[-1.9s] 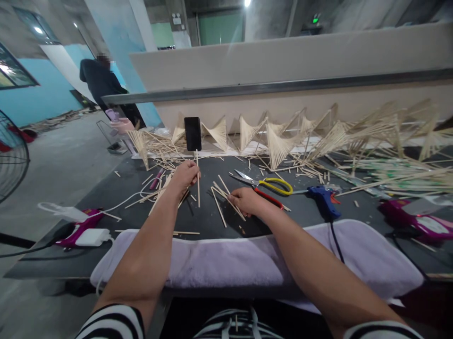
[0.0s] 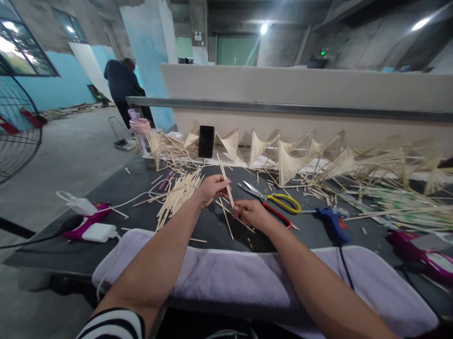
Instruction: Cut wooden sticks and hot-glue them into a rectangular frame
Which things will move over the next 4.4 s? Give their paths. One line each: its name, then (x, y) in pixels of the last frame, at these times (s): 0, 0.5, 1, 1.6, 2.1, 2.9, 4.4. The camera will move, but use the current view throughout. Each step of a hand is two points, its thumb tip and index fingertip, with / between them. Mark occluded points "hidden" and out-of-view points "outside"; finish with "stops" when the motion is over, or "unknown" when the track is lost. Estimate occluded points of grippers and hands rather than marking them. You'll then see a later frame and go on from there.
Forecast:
wooden stick: (225, 182) (225, 182) (225, 182) (225, 181) (226, 180) (216, 179) (208, 173)
wooden stick: (228, 187) (227, 187) (227, 186) (228, 186) (228, 185) (219, 183) (210, 176)
left hand: (231, 181)/(230, 184) (231, 182)/(229, 183) (232, 182)/(229, 184) (232, 182)/(230, 184) (233, 183)/(232, 184) (224, 181)/(223, 181) (213, 174)/(215, 174)

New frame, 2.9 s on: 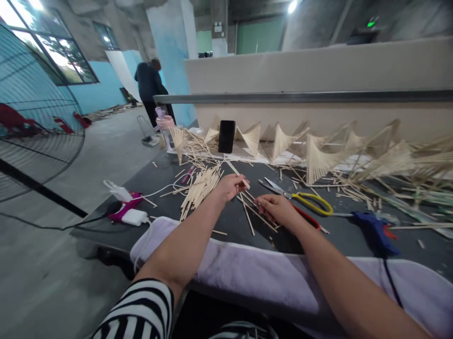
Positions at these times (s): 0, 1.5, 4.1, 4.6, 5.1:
wooden stick: (236, 173) (228, 167) hidden (242, 174) (247, 165)
wooden stick: (239, 177) (229, 170) (231, 192) (255, 177) (256, 172)
left hand: (244, 175)/(243, 176) (233, 168)/(235, 168) (250, 190)/(254, 187) (246, 188)/(254, 187) (256, 180)/(261, 180)
right hand: (257, 200)/(254, 204) (259, 201)/(255, 207) (229, 196)/(231, 208) (259, 186)/(255, 195) (257, 187)/(253, 197)

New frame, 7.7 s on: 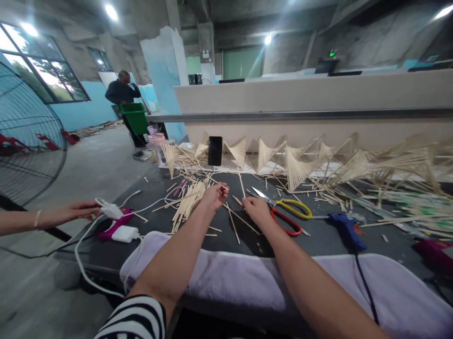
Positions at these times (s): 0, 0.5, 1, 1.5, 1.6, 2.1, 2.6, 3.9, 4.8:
wooden stick: (221, 187) (221, 190) (233, 186) (234, 179) stops
wooden stick: (243, 188) (243, 189) (242, 186) (238, 182) (238, 182) stops
left hand: (221, 183)/(225, 185) (221, 185)/(224, 186) (239, 189)/(239, 192) (241, 189)/(243, 190) (240, 189)/(243, 190) (239, 189)/(238, 192) stops

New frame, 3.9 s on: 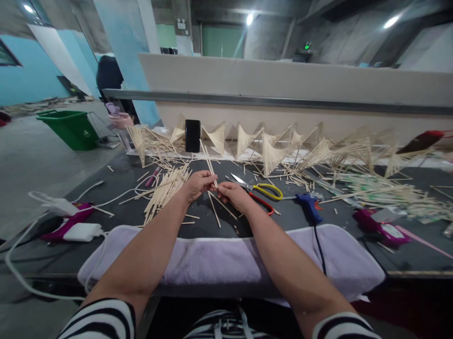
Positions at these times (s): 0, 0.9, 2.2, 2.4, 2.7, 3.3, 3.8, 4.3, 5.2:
scissors with red and yellow handles: (256, 190) (256, 190) (256, 190) (256, 190) (256, 190) (256, 190) (256, 190) (255, 188) (254, 167)
wooden stick: (210, 167) (210, 167) (197, 175) (197, 176) (196, 179) (196, 181) (196, 180) (192, 176) (189, 185)
wooden stick: (212, 170) (212, 171) (199, 179) (199, 180) (198, 183) (198, 184) (198, 184) (193, 175) (191, 182)
left hand: (218, 177)/(215, 180) (218, 178)/(215, 181) (193, 158)/(198, 157) (192, 158)/(196, 158) (191, 158)/(193, 160) (191, 160)/(192, 160) (192, 160)/(193, 160) (198, 157)/(200, 161) (202, 159)/(204, 166)
right hand: (218, 187)/(216, 192) (219, 188)/(216, 192) (207, 200)/(209, 207) (207, 202)/(208, 208) (205, 203)/(205, 208) (208, 203)/(204, 205) (206, 204)/(204, 206) (251, 186)/(248, 183) (255, 168)/(245, 161)

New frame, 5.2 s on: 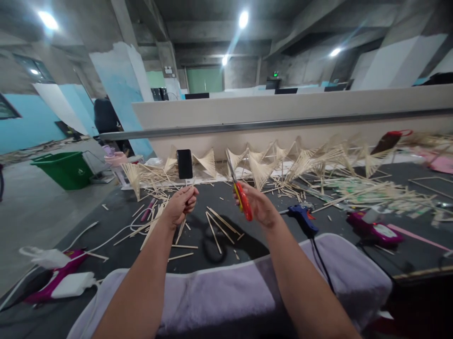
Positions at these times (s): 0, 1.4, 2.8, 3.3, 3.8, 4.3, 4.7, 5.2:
scissors with red and yellow handles: (239, 191) (222, 205) (222, 208) (220, 210) (222, 212) (226, 211) (238, 205) (226, 212)
wooden stick: (185, 212) (192, 209) (194, 208) (196, 207) (200, 203) (200, 210) (208, 205) (198, 211)
left hand: (194, 188)/(197, 194) (200, 204)/(202, 204) (204, 202)/(206, 202) (205, 204)/(207, 204) (201, 200)/(206, 201) (210, 203)/(211, 204) stops
right hand: (243, 190)/(234, 183) (224, 211)/(215, 197) (222, 211)/(216, 201) (221, 213)/(218, 206) (224, 213)/(219, 206) (228, 210)/(222, 204) (237, 207)/(231, 200) (223, 215)/(219, 208)

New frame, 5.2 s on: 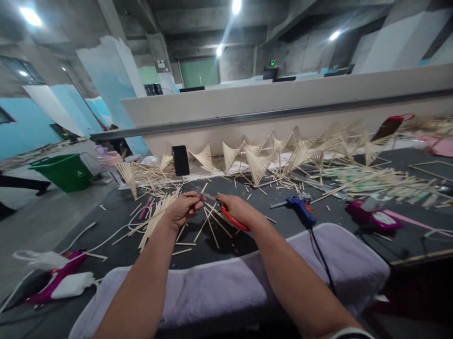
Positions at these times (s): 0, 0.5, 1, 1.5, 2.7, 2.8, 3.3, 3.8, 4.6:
wooden stick: (193, 208) (197, 217) (196, 216) (198, 209) (197, 215) (195, 215) (198, 212) (195, 217) (198, 211)

